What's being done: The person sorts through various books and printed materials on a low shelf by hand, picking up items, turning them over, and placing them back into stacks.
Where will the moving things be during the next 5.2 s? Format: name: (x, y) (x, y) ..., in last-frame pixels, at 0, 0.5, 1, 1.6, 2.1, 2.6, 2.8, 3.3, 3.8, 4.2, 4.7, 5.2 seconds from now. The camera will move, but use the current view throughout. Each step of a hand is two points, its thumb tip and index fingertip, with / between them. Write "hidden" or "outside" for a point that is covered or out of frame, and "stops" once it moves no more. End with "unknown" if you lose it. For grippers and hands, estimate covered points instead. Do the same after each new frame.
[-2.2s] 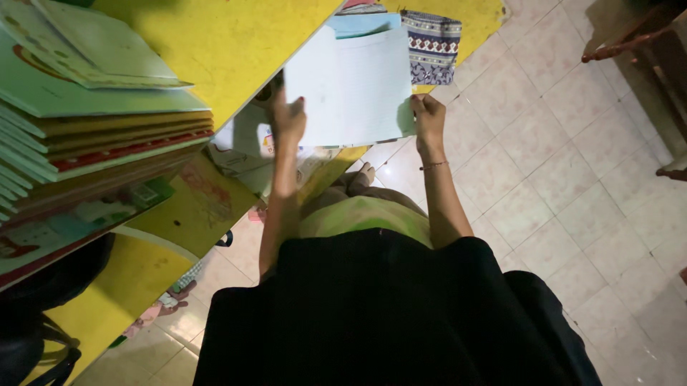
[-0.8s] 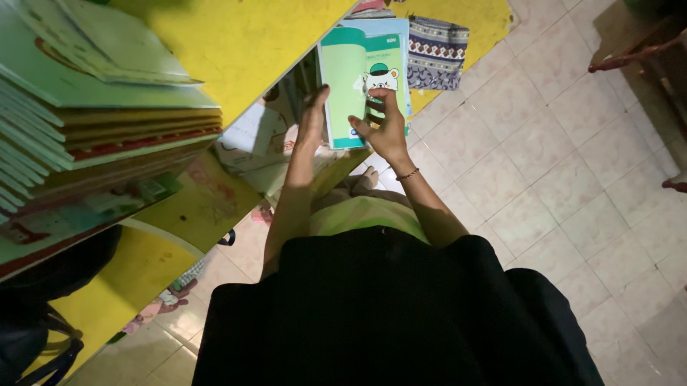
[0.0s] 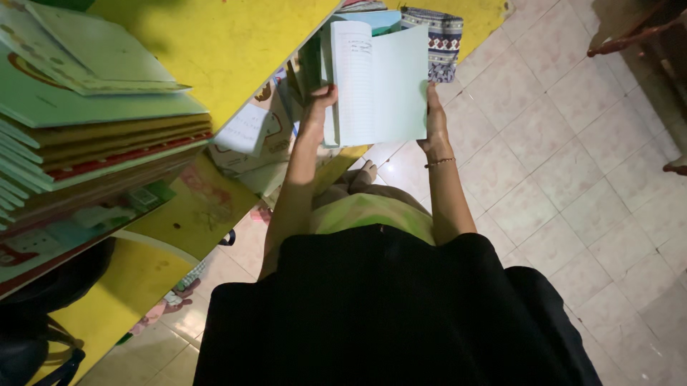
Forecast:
green bear-cover notebook: (375, 86) (375, 91) (395, 92) (362, 89) (391, 78) (389, 86) (389, 78) (242, 4) outside outside stops
light blue cartoon notebooks: (370, 18) (370, 18) (370, 18) (370, 18) (370, 18) (370, 18) (370, 18) (370, 18) (370, 18) (356, 71) (371, 84) (363, 62)
left hand: (336, 88)/(340, 87) (346, 94)/(348, 92) (367, 108)/(378, 95) (324, 91)/(319, 73) (350, 104)/(341, 82) (347, 100)/(337, 93) (344, 105)/(333, 94) (216, 61)/(157, 34) (227, 48)/(145, 13) (331, 106)/(322, 87) (338, 107)/(332, 90) (338, 72)/(325, 68)
right hand: (431, 85)/(409, 86) (420, 95)/(404, 96) (431, 87)/(408, 85) (385, 95)/(389, 78) (396, 94)/(413, 76) (396, 96)/(401, 90) (397, 100)/(401, 91) outside outside (382, 81)/(392, 64) (383, 98)/(401, 85) (390, 67)/(399, 54)

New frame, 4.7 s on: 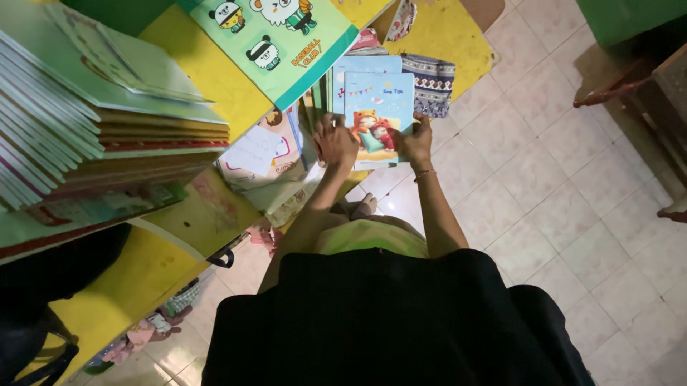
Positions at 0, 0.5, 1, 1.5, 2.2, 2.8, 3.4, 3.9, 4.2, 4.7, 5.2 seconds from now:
green bear-cover notebook: (274, 30) (274, 30) (274, 30) (274, 30) (274, 30) (345, 99) (389, 123) (403, 108) (389, 111) (289, 51) (258, 29)
light blue cartoon notebooks: (379, 116) (372, 96) (390, 104) (390, 109) (317, 112) (313, 150) (361, 68) (408, 90) (393, 88) hidden hidden
left hand: (348, 135)/(343, 120) (349, 105)/(338, 101) (356, 112)/(349, 99) (351, 121)/(345, 108) (300, 121)/(293, 111) (312, 145)/(303, 124) (367, 158)/(353, 135) (361, 111)/(354, 95) (356, 119)/(344, 100) (290, 114)/(234, 84) (255, 74)/(194, 41)
right hand: (390, 129)/(407, 118) (397, 103)/(404, 91) (410, 111)/(425, 94) (396, 119)/(398, 115) (334, 58)/(330, 59) (382, 146)/(398, 117) (408, 171)/(429, 158) (408, 120)/(420, 103) (396, 120)/(399, 112) (335, 61)/outside (298, 30)/(292, 14)

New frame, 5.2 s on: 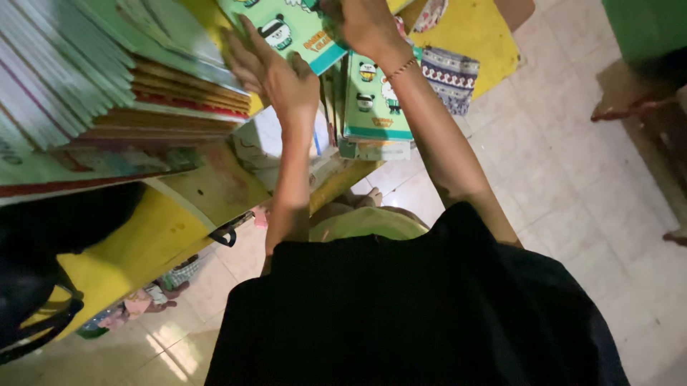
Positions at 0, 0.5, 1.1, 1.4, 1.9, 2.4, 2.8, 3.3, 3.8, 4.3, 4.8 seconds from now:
green bear-cover notebook: (376, 96) (392, 101) (445, 101) (363, 23) (290, 5) (293, 23) (302, 30) stops
grey bear-cover notebook: hidden hidden (393, 105) (393, 105) (393, 105) (393, 105) (385, 95) (395, 96) (403, 104) stops
left hand: (294, 63)/(242, 24) (358, 126)/(348, 107) (400, 132)/(400, 117) (345, 94)/(311, 61) (294, 61)/(236, 26) (300, 60)/(245, 26) (360, 122)/(342, 98) (384, 135)/(374, 107) (358, 121)/(355, 119) (372, 128)/(353, 101) (368, 118)/(358, 108)
right hand: (339, 24)/(335, 8) (406, 118)/(424, 107) (438, 113)/(441, 105) (415, 33)/outside outside (349, 16)/(354, 11) (408, 109)/(423, 93) (407, 117)/(419, 117) (423, 125)/(427, 119) (431, 121)/(439, 117) (425, 126)/(432, 118)

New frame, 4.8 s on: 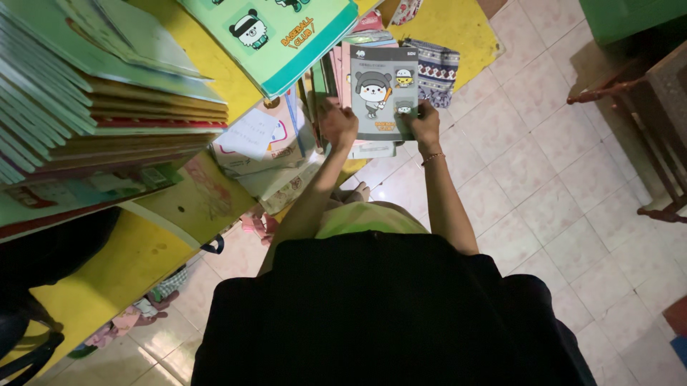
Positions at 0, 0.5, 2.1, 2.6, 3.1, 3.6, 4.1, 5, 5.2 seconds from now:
grey bear-cover notebook: (383, 93) (413, 103) outside outside (252, 5) stops
pink notebooks: (345, 77) (386, 85) (303, 48) (278, 62) (300, 47) stops
light blue cartoon notebooks: hidden (345, 83) (345, 83) (345, 83) (345, 83) (357, 88) (377, 97) (397, 91) (402, 95)
left hand: (345, 111)/(335, 100) (369, 109)/(357, 94) (193, 6)/outside (182, 7)/outside (238, 44)/(208, 25) (330, 112)/(325, 98) (344, 115)/(330, 97) (355, 109)/(346, 92) (356, 110)/(352, 100)
right hand: (404, 115)/(410, 106) (415, 110)/(421, 96) outside unknown

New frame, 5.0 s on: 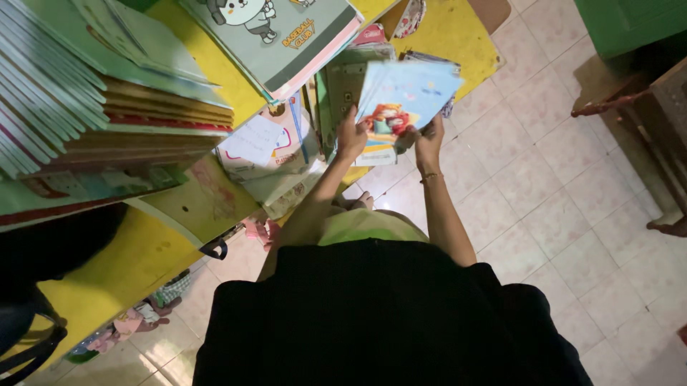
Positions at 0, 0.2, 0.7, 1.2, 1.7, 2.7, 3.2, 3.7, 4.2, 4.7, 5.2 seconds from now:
grey bear-cover notebook: (270, 21) (270, 21) (270, 21) (270, 21) (261, 1) (270, 7) outside outside outside outside (281, 29)
pink notebooks: (319, 62) (319, 62) (319, 62) (319, 62) (305, 32) (322, 67) hidden hidden hidden hidden hidden
light blue cartoon notebooks: (404, 103) (408, 107) (396, 97) (389, 108) (368, 115) (340, 69) hidden hidden hidden (313, 54) (319, 63)
left hand: (363, 120)/(354, 104) (364, 121)/(360, 112) (309, 106)/(290, 92) (262, 94)/(251, 89) (257, 34)/(240, 30) (265, 77)/(241, 65) (263, 30)/(218, 7) (271, 36)/(200, 17) (237, 22)/(185, 21) outside/(217, 21) (291, 70)/(256, 73)
right hand: (409, 123)/(420, 105) (414, 114)/(425, 98) (410, 110)/(418, 90) (412, 111)/(409, 92) (391, 110)/(378, 88) outside outside outside outside outside unknown

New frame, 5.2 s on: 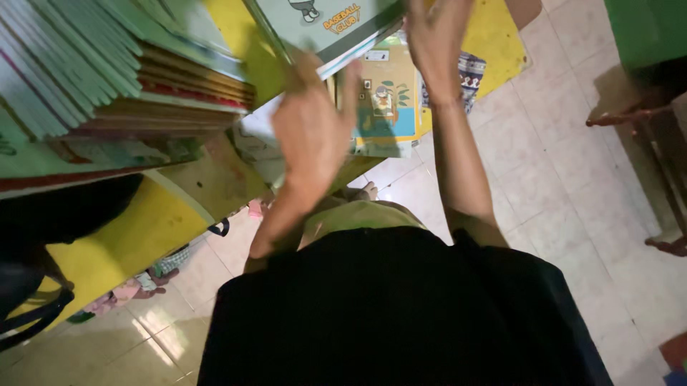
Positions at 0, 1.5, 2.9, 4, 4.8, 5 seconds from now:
tan and blue illustrated notebook: (384, 96) (414, 107) (445, 86) (476, 80) (405, 110) (406, 112)
orange-yellow notebook: hidden (372, 74) (371, 112) (387, 116) (390, 156) (367, 94)
left hand: (350, 69)/(309, 66) (370, 94)/(361, 86) (359, 117)/(349, 110) (365, 110)/(350, 84) (366, 134)/(362, 130) (369, 136)/(356, 116)

